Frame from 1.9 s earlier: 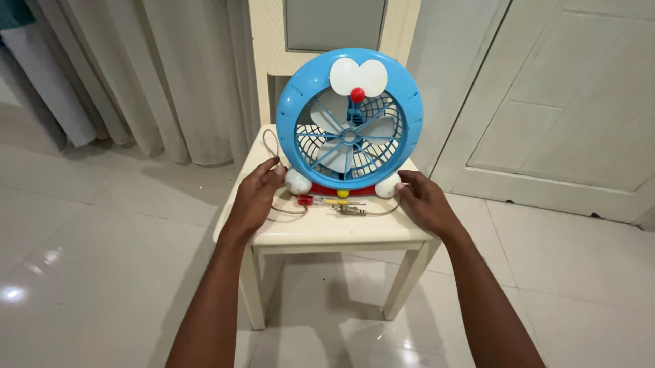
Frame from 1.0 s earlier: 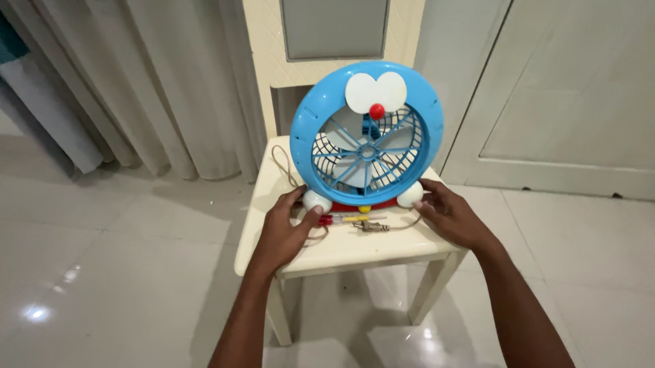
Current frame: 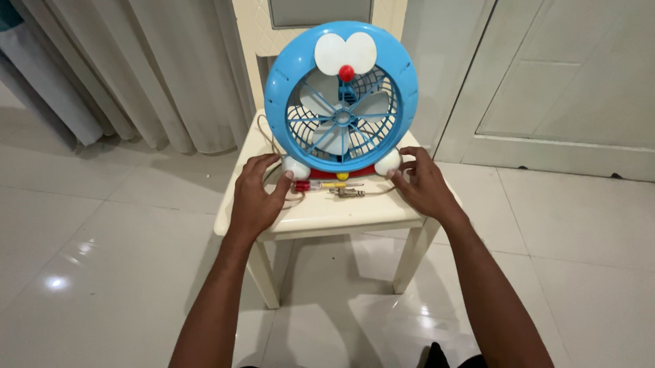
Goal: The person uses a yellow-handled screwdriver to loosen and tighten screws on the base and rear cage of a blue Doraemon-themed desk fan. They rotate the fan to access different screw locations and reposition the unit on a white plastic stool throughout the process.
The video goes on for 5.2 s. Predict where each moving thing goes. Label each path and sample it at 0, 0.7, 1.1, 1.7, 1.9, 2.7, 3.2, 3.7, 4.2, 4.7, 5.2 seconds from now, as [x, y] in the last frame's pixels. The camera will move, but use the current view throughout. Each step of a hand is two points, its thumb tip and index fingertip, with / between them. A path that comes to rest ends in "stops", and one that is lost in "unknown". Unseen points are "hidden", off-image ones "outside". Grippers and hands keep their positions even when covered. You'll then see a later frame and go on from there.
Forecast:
blue Doraemon desk fan: [342, 106] [342, 106] [342, 106] [342, 106] [342, 106] [336, 103] [338, 96] [341, 96] [348, 90] stops
yellow and red screwdriver: [325, 185] [325, 185] [325, 185] [325, 185] [325, 185] [325, 185] [325, 185] [325, 185] [325, 185] [316, 165] hidden
beige power cord with plug: [351, 192] [351, 192] [350, 192] [405, 162] [429, 143] [284, 200] [284, 200] [284, 200] [260, 149] [266, 183] [266, 183]
white round foot cap: [296, 168] [296, 168] [296, 168] [296, 168] [296, 168] [293, 169] [295, 165] [298, 158] [293, 147] [295, 143] [297, 143]
left hand: [288, 173]/[278, 156] [290, 176]/[281, 160] [291, 175]/[281, 159] [289, 175]/[279, 160] [291, 175]/[282, 160] [293, 138]/[283, 133] [300, 131]/[283, 132] [285, 123]/[280, 121] [314, 187]/[290, 156] [340, 185]/[339, 184] [355, 185]/[356, 175]
right hand: [388, 173]/[403, 152] [387, 174]/[402, 170] [374, 199]/[378, 185] [420, 170]/[415, 168] [431, 161]/[431, 153] [371, 174]/[383, 143] [380, 166]/[384, 136] [378, 167]/[382, 138] [378, 164]/[383, 137] stops

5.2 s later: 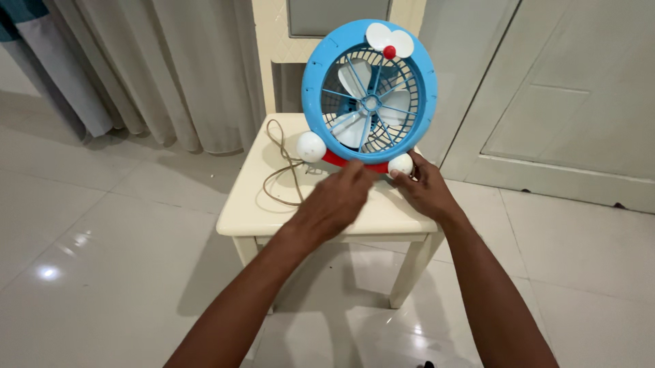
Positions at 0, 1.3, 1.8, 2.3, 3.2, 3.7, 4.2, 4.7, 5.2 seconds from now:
blue Doraemon desk fan: [369, 99] [351, 114] [359, 119] [353, 125] [354, 127] [354, 122] stops
yellow and red screwdriver: hidden hidden [286, 132] [253, 134] [226, 104] [209, 84] [125, 90] [33, 152] [121, 233]
beige power cord with plug: [289, 168] [289, 168] [289, 168] [275, 155] [270, 163] [242, 138] [192, 117] [101, 164] [191, 251]
white round foot cap: [311, 147] [305, 179] [309, 182] [303, 187] [302, 189] [302, 186] [302, 181] stops
left hand: [366, 191]/[367, 182] [303, 115]/[287, 126] [316, 131]/[291, 136] [277, 119]/[277, 124] [308, 118]/[304, 118] [217, 68]/[219, 75] [80, 34]/[92, 33] outside [128, 214]/[122, 218]
right hand: [390, 171]/[393, 149] [402, 162]/[394, 157] [391, 160]/[393, 153] [388, 164]/[383, 162] [389, 165]/[386, 159] [389, 158]/[385, 158] [389, 154]/[384, 155] [389, 156]/[383, 159] [388, 160]/[386, 158]

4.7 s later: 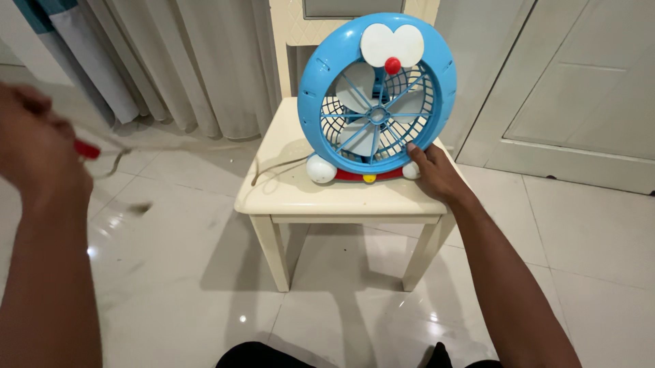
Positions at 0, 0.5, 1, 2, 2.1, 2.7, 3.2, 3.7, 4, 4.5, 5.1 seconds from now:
yellow and red screwdriver: [67, 141] [147, 217] [168, 229] [295, 176] [297, 175] [299, 175] [299, 169] [295, 169] [302, 186] stops
beige power cord with plug: [128, 152] [212, 235] [228, 235] [223, 207] stops
white round foot cap: [320, 170] [320, 166] [317, 167] [320, 166] [322, 164] [322, 159] [324, 156] [322, 160] [328, 182] [370, 186] [380, 183]
left hand: [6, 97]/[35, 101] [155, 199]/[150, 203] [185, 215]/[174, 225] [326, 172]/[320, 160] [327, 170]/[321, 155] [327, 162]/[323, 150] [325, 151]/[326, 151] [321, 159]/[318, 152] [334, 186]/[326, 165] [378, 193]/[351, 182] [318, 171]/[320, 166]
right hand: [410, 143]/[403, 146] [409, 147]/[406, 145] [406, 149]/[407, 148] [410, 173]/[422, 141] [411, 172]/[423, 139] [411, 171]/[423, 141] [412, 168]/[423, 141] [405, 171]/[420, 141] [401, 165]/[410, 137] [384, 193]/[393, 157] [353, 183]/[391, 157]

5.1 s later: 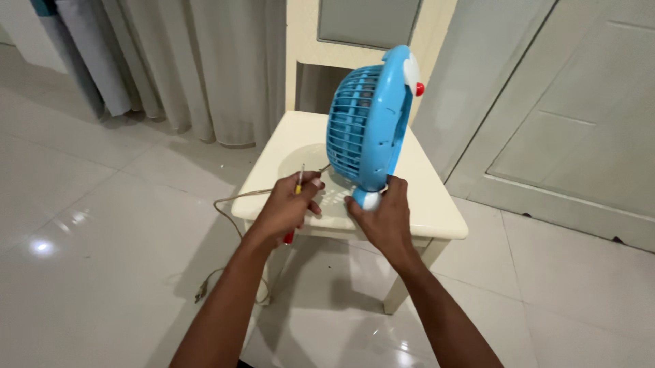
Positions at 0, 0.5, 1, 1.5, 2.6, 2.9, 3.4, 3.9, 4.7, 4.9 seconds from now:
blue Doraemon desk fan: [374, 125] [380, 124] [390, 120] [386, 121] [372, 124] [379, 122] stops
yellow and red screwdriver: [297, 196] [275, 162] [299, 151] [306, 157] [283, 182] [298, 205] [360, 209] [375, 214] [388, 203] [388, 205]
white round foot cap: [372, 201] [408, 193] hidden hidden hidden hidden hidden hidden [419, 186] [419, 186]
left hand: [315, 184]/[317, 180] [291, 138]/[294, 142] [313, 138]/[315, 136] [315, 147]/[327, 148] [287, 159]/[292, 161] [306, 208]/[301, 173] [356, 217]/[362, 196] [367, 227]/[369, 214] [373, 231]/[382, 203] [388, 217]/[385, 206]
right hand: [347, 199]/[383, 178] [391, 203]/[397, 179] [410, 193]/[414, 165] [407, 190]/[408, 169] [400, 191]/[401, 182] [404, 190]/[404, 182] [410, 189]/[408, 174] stops

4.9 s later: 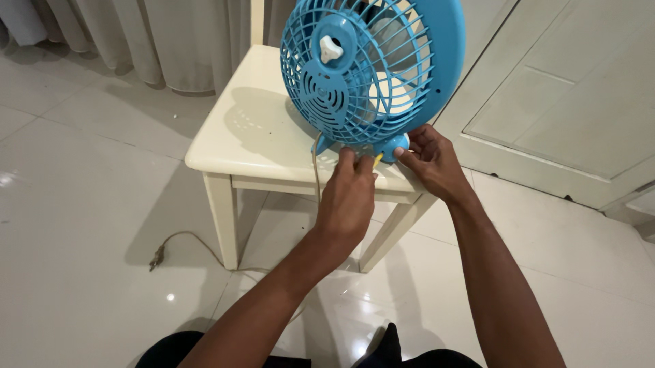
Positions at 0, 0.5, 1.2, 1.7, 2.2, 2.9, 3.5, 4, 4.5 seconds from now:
left hand: [374, 175]/[371, 163] [365, 180]/[370, 165] [362, 180]/[368, 160] [363, 181]/[367, 165] [376, 175]/[365, 173] [377, 174]/[364, 170] [374, 170]/[359, 172] [376, 173]/[363, 168] [367, 179]/[366, 163]
right hand: [395, 151]/[397, 134] [398, 151]/[398, 133] [397, 151]/[397, 132] [397, 150]/[397, 131] [398, 151]/[398, 130] [396, 153]/[396, 131] [396, 152]/[396, 131] [397, 152]/[396, 132] [410, 137]/[397, 124]

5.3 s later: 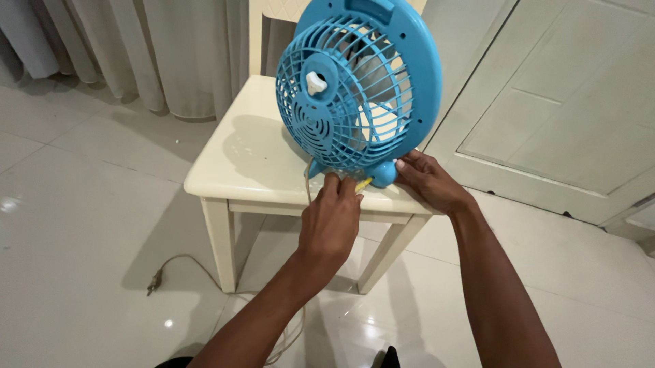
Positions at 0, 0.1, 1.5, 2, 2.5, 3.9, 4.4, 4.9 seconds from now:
yellow and red screwdriver: [361, 186] [361, 185] [360, 188] [361, 191] [360, 189] [360, 189] [354, 192] [328, 196]
white round foot cap: [396, 166] [396, 166] [397, 167] [397, 169] [398, 169] [405, 161] [419, 155] [419, 153]
left hand: [362, 199]/[353, 189] [361, 199]/[351, 192] [358, 202]/[352, 189] [357, 206]/[353, 193] [360, 205]/[351, 191] [357, 205]/[350, 193] [347, 207]/[344, 192] [319, 214]/[316, 196]
right hand: [398, 161]/[383, 150] [396, 163]/[382, 152] [395, 165]/[383, 154] [393, 164]/[380, 154] [396, 161]/[381, 156] [426, 147]/[404, 138] [437, 147]/[416, 137] [437, 144]/[415, 136]

